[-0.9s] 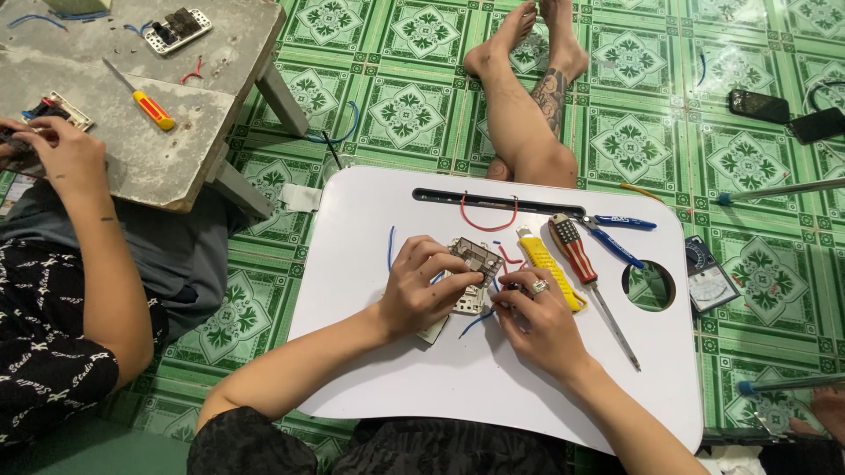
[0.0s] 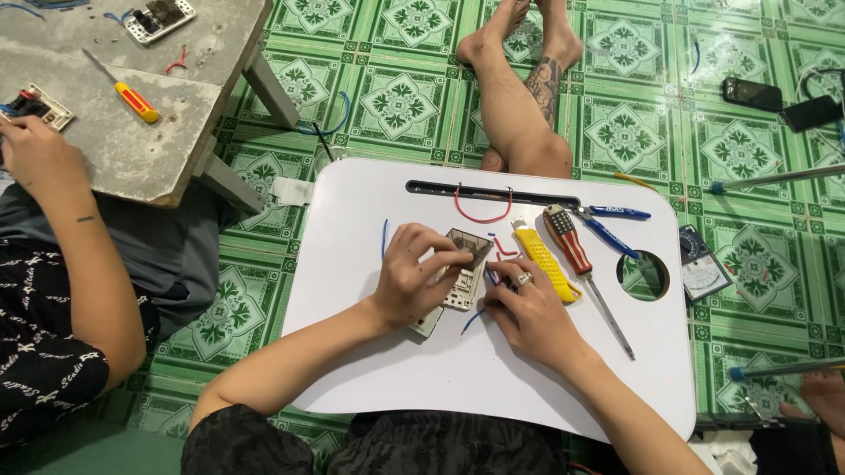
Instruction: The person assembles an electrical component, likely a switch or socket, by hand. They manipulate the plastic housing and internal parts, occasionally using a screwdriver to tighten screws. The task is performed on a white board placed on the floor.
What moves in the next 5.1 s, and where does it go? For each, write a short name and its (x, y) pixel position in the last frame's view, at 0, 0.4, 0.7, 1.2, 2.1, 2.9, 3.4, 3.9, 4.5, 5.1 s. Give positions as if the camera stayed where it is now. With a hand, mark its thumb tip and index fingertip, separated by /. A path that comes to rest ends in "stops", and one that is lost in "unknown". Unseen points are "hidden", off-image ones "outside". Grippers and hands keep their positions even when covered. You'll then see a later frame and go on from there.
translucent grey plastic cover: (467, 248) (470, 242) (450, 227) (419, 199) (375, 169) (421, 197) (416, 194) (373, 173) (450, 231) (458, 260)
white three-outlet socket with blue wires: (425, 319) (425, 319) (425, 319) (425, 319) (425, 319) (429, 261) (437, 309) stops
small black switch with red and blue wires: hidden hidden hidden (515, 278) (515, 278) (515, 278) (515, 278) (523, 305) (532, 298) (552, 277)
left hand: (462, 259)/(469, 258) (460, 252)/(461, 244) (448, 236)/(435, 218) (412, 201)/(409, 187) (365, 170)/(358, 162) (415, 195)/(412, 183) (411, 192)/(406, 182) (368, 176)/(355, 168) (444, 231)/(440, 216) (454, 262)/(457, 246)
right hand: (490, 307)/(485, 299) (493, 305)/(487, 298) (492, 297)/(490, 292) (535, 275)/(528, 275) (399, 261)/(376, 263) (469, 228)/(461, 236) (455, 225)/(423, 228) (513, 321)/(514, 308) (524, 304)/(524, 295) (558, 277)/(560, 267)

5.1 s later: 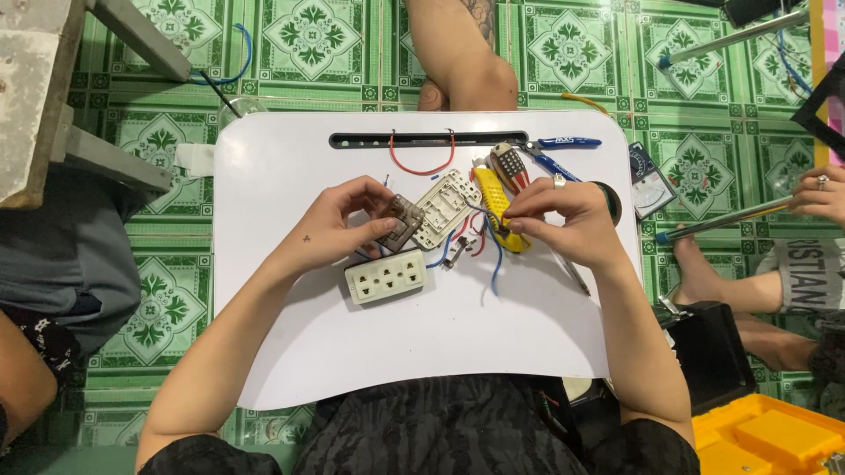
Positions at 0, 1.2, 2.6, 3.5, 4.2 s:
translucent grey plastic cover: (399, 222) (399, 216) (390, 200) (397, 204) (394, 208)
small black switch with red and blue wires: (503, 227) (499, 270) stops
screwdriver with stars-and-stripes handle: (520, 181) (520, 181) (520, 181) (539, 196) (542, 176)
left hand: (395, 225)/(396, 205) (394, 219)/(394, 198) (383, 202)/(379, 181) (391, 208)/(383, 188) (389, 209)/(383, 187)
right hand: (509, 227)/(510, 215) (474, 209)/(471, 206) (490, 240)/(485, 231) (532, 201)/(535, 175) (511, 241)/(530, 219)

